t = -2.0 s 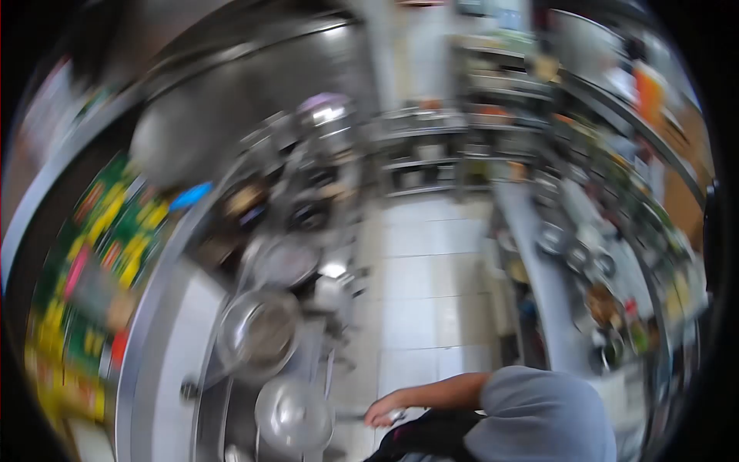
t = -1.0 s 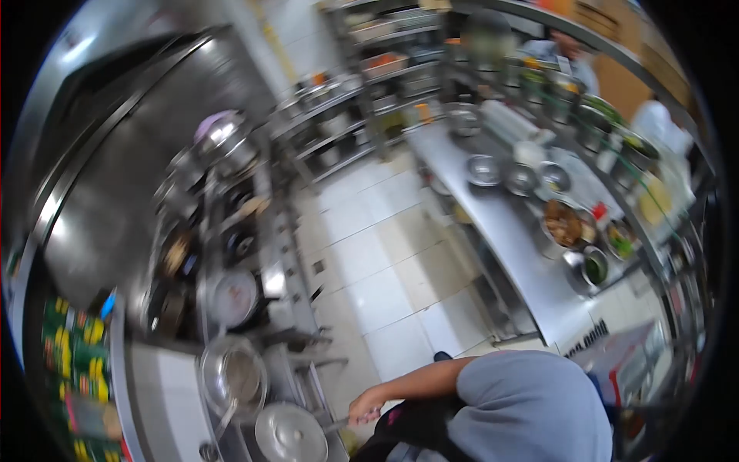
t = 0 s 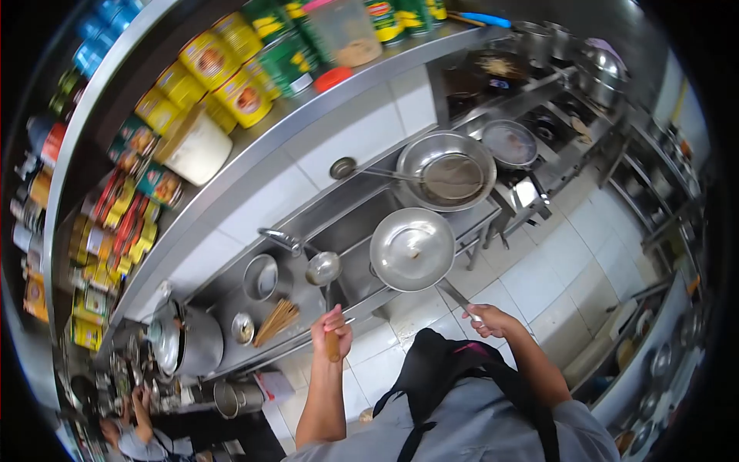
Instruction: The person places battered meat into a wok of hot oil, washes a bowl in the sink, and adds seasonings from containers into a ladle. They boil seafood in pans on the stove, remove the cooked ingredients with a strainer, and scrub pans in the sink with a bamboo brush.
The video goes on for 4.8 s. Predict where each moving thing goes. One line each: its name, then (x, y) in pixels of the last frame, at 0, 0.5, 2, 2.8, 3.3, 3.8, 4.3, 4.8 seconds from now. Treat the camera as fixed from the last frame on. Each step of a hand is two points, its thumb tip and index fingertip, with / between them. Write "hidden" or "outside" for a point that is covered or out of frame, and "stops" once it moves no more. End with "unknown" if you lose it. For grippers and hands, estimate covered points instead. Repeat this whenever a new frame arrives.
steel ladle with wooden handle: (323, 269) (323, 265) (324, 251) (326, 253) (317, 261) (327, 258) (332, 249) (354, 236)
left hand: (331, 308)/(332, 307) (333, 308)/(337, 303) (346, 321)/(347, 310) (320, 308)/(330, 300) (327, 310)/(333, 302) (327, 310)/(334, 303) (335, 314)/(340, 306) (366, 328)/(366, 314)

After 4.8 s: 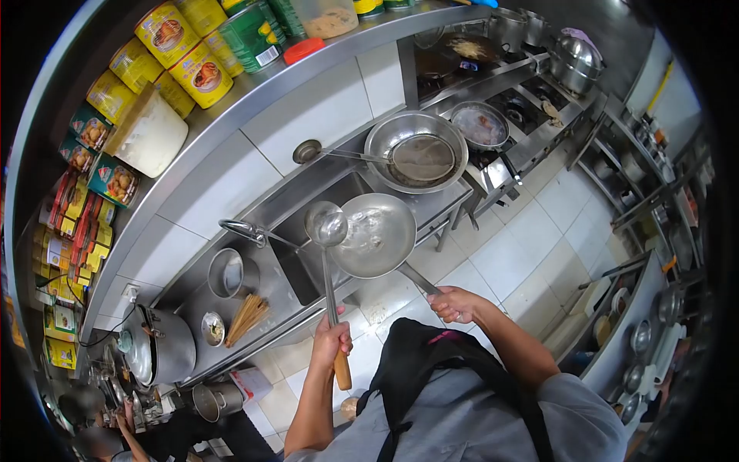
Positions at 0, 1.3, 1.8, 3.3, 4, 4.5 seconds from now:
silver frying pan with metal handle: (374, 236) (372, 242) (373, 242) (402, 219) (394, 222) (458, 174)
steel ladle with wooden handle: (326, 224) (284, 250) (322, 227) (286, 225) (273, 231) (316, 237)
left hand: (346, 322)/(344, 308) (295, 313)/(300, 303) (335, 334)/(330, 317) (281, 319)/(270, 296) (273, 327)/(261, 302) (343, 315)/(337, 307)
right hand: (429, 298)/(439, 297) (431, 306)/(438, 304) (431, 304)/(438, 304) (464, 306)/(468, 306) (463, 301)/(467, 303) (529, 264)/(529, 271)

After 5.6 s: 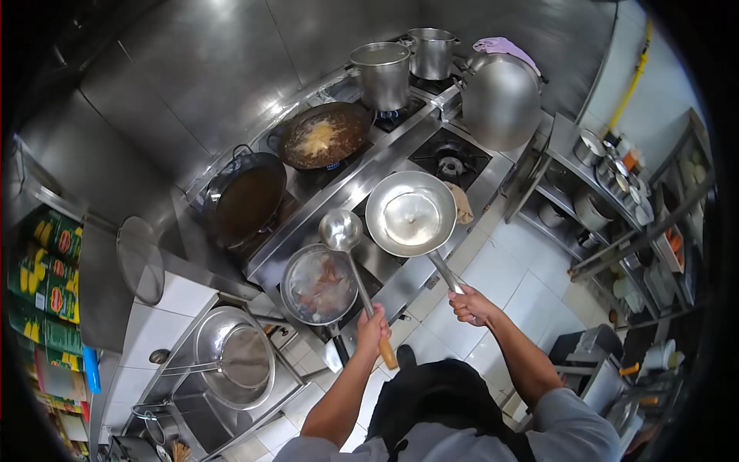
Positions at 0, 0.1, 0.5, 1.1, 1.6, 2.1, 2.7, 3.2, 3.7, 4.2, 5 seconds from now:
silver frying pan with metal handle: (411, 214) (410, 209) (398, 205) (393, 209) (393, 209) (397, 201) (389, 208) (353, 258) (330, 271) (345, 265) (345, 265)
steel ladle with wooden handle: (341, 230) (345, 217) (335, 220) (336, 220) (336, 220) (336, 220) (336, 220) (336, 220) (336, 220) (336, 220) (330, 188)
black-handled pan of seafood: (320, 284) (320, 284) (320, 284) (320, 284) (320, 284) (320, 283) (315, 279) (300, 246) (360, 218) (393, 209) (380, 205)
left hand: (381, 306)/(379, 306) (389, 284)/(387, 286) (398, 274)/(394, 275) (66, 342)/(65, 338) (79, 369)/(69, 360) (359, 346)/(357, 353) (359, 352)/(352, 357) (345, 337)/(337, 342) (395, 290)/(387, 293) (428, 264)/(423, 268) (382, 285)/(379, 294)
right hand: (449, 294)/(455, 293) (452, 280)/(457, 279) (449, 255)/(453, 254) (447, 280)/(439, 287) (440, 282)/(432, 287) (443, 246)/(445, 252) (446, 265)/(451, 261) (411, 311)/(413, 308) (385, 328)/(388, 327) (437, 304)/(430, 312) (494, 330)/(489, 329)

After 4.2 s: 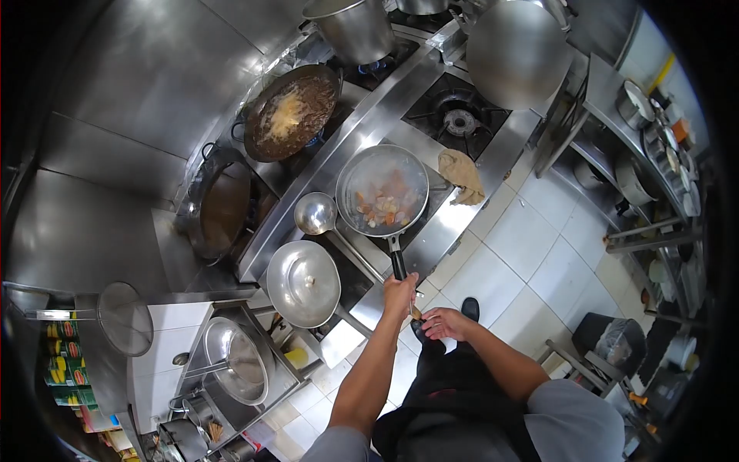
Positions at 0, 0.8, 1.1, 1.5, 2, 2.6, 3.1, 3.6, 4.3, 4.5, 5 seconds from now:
steel ladle with wooden handle: (315, 214) (303, 192) (423, 159) (621, 134) (661, 74) hidden (664, 83) (667, 88) (675, 106) (676, 111) (680, 120)
small metal seasoning spoon: hidden hidden hidden hidden (691, 187) (698, 182) (685, 147) (684, 143) hidden (695, 179) (694, 180)
left hand: (416, 271)/(410, 276) (357, 302)/(357, 308) unknown
right hand: (430, 311)/(423, 318) (501, 334)/(497, 331) unknown

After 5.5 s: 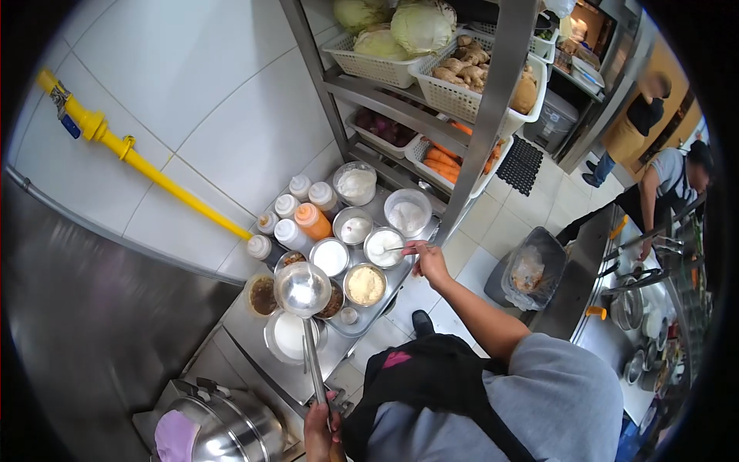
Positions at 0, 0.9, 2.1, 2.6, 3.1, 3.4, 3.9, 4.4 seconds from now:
steel ladle with wooden handle: (303, 289) (302, 298) (304, 304) (314, 301) (315, 294) (316, 293) (328, 286) (289, 299)
small metal seasoning spoon: (394, 248) (372, 279) (369, 278) (389, 246) (387, 250) (389, 247) (386, 242) (339, 251)
left hand: (322, 402)/(334, 394) (328, 405)/(337, 397) (329, 410)/(337, 402) (335, 409)/(342, 400) (332, 404)/(340, 397) (332, 402)/(341, 395) (340, 399)/(347, 392) (318, 407)/(328, 398)
right hand: (418, 240)/(408, 243) (384, 281)/(382, 280) (392, 265)/(383, 271) (404, 235)/(400, 238) (406, 236)/(399, 242) (416, 232)/(406, 238) (405, 231)/(400, 235) (353, 239)/(350, 244)

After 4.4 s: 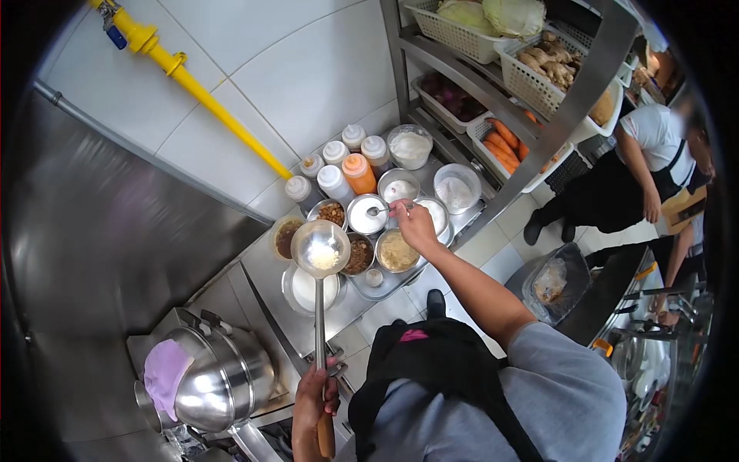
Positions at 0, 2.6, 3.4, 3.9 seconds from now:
steel ladle with wooden handle: (321, 248) (401, 375) outside outside
left hand: (324, 368)/(335, 360) outside/(400, 454) outside outside
right hand: (400, 201)/(395, 205) (479, 339)/(481, 329) (513, 405)/(515, 405) outside/(495, 459)

